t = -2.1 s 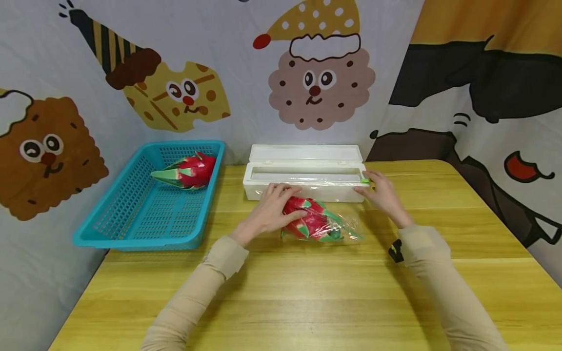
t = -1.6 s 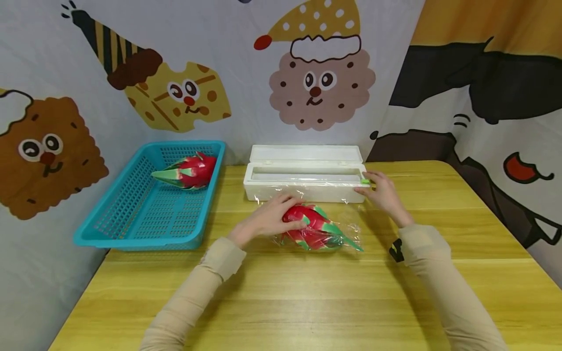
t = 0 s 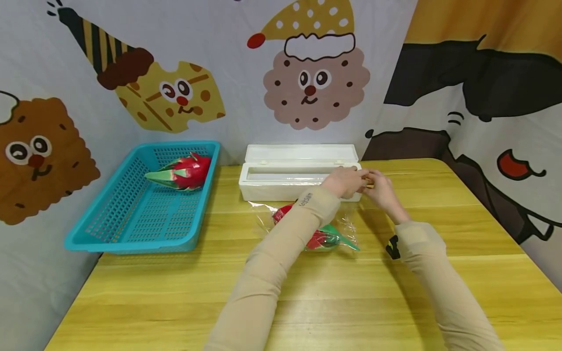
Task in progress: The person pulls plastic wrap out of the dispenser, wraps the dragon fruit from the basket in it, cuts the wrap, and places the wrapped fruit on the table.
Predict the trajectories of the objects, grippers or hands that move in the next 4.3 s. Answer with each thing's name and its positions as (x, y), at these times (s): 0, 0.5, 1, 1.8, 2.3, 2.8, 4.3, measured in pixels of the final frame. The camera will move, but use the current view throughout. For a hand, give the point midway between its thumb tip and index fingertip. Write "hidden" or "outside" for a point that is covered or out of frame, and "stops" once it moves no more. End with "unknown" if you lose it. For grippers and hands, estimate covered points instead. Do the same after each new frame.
green slide cutter: hidden hidden hidden (308, 181) (264, 181) hidden hidden
left hand: (362, 186) (360, 185) (355, 184) (314, 186) (273, 184) (264, 185) (268, 191)
right hand: (362, 181) (359, 181) (358, 180) (360, 179) (359, 179) (359, 179) (363, 194)

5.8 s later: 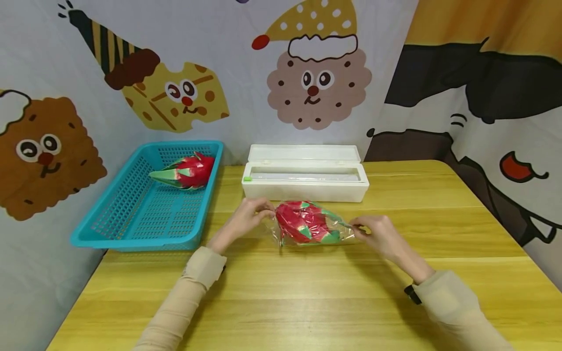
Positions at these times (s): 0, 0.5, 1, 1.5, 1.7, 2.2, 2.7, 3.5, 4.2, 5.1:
left hand: (276, 214) (277, 208) (277, 216) (276, 217) (277, 213) (285, 211) (286, 209) (300, 210) (290, 209) (286, 207)
right hand: (354, 229) (352, 213) (352, 219) (350, 215) (350, 215) (350, 214) (351, 220) (342, 227) (336, 216) (351, 218)

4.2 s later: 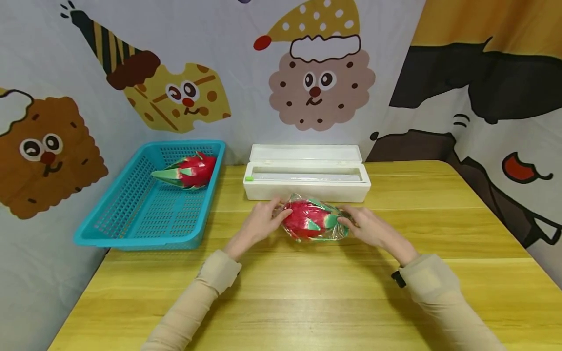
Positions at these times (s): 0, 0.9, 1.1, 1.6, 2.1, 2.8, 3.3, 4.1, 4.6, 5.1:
red dragon fruit: (313, 219) (315, 220) (314, 220) (315, 219) (313, 219) (307, 220) (317, 215) (386, 208) (430, 208) (438, 213)
clear plastic wrap sheet: (314, 219) (316, 219) (316, 219) (316, 218) (313, 218) (306, 219) (315, 214) (385, 207) (429, 207) (438, 213)
left hand: (291, 209) (287, 207) (287, 208) (294, 207) (294, 208) (218, 185) stops
right hand: (338, 216) (352, 218) (349, 217) (331, 219) (311, 210) (296, 220) (306, 214) (380, 206) (424, 201) (439, 192)

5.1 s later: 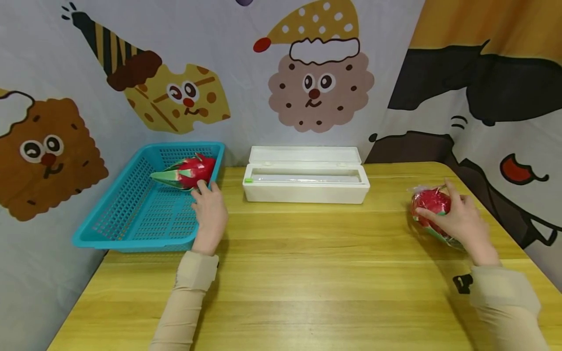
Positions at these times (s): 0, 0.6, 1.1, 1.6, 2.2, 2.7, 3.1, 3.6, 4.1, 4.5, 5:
red dragon fruit: (437, 214) (452, 218) stops
clear plastic wrap sheet: (437, 214) (454, 220) stops
clear plastic wrap sheet: hidden hidden (304, 178) (305, 175) (305, 175) (305, 174) (305, 171) (306, 169) (305, 166) stops
left hand: (215, 189) (258, 176) (262, 175) (261, 170) (261, 172) (262, 166) (260, 161) (259, 157) (258, 153) (257, 149) (256, 145)
right hand: (438, 193) (384, 168) (350, 176) (352, 172) (351, 168) (351, 166) (354, 159) (356, 157) (358, 153) (360, 148) (360, 145)

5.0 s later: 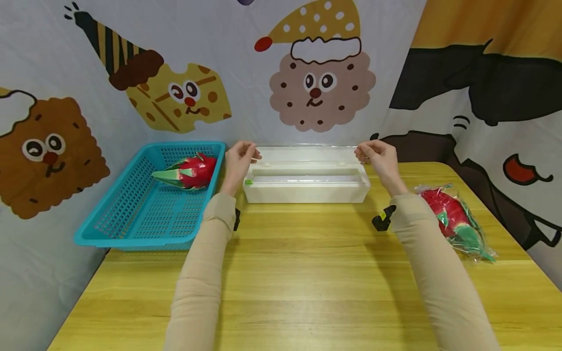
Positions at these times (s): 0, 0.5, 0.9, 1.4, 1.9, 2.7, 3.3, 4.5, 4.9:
clear plastic wrap sheet: (307, 163) (307, 160) (307, 159) (307, 157) (307, 154) (308, 150) (308, 146) (309, 139) (308, 136)
left hand: (257, 144) (255, 141) (255, 138) (254, 134) (252, 130) (251, 123) (248, 116) (244, 101) (241, 96)
right hand: (361, 145) (363, 141) (364, 137) (366, 133) (368, 129) (371, 121) (375, 114) (385, 99) (388, 93)

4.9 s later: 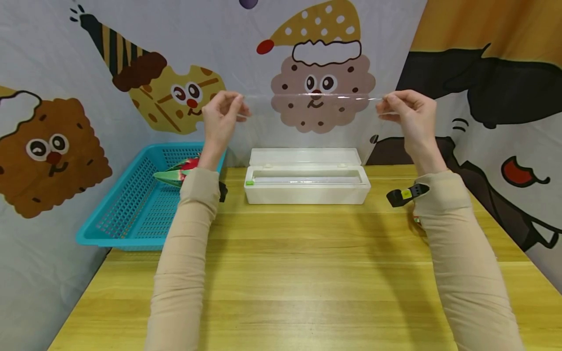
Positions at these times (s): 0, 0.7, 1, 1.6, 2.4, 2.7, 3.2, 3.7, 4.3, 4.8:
clear plastic wrap sheet: (310, 137) (311, 131) (312, 128) (313, 123) (314, 117) (314, 114) (316, 133) (319, 199) (313, 252) (313, 259)
left hand: (244, 97) (242, 88) (241, 83) (240, 75) (235, 63) (233, 60) (228, 96) (224, 210) (243, 324) (247, 336)
right hand: (388, 95) (394, 85) (397, 81) (404, 73) (417, 60) (422, 56) (436, 98) (445, 220) (403, 315) (391, 331)

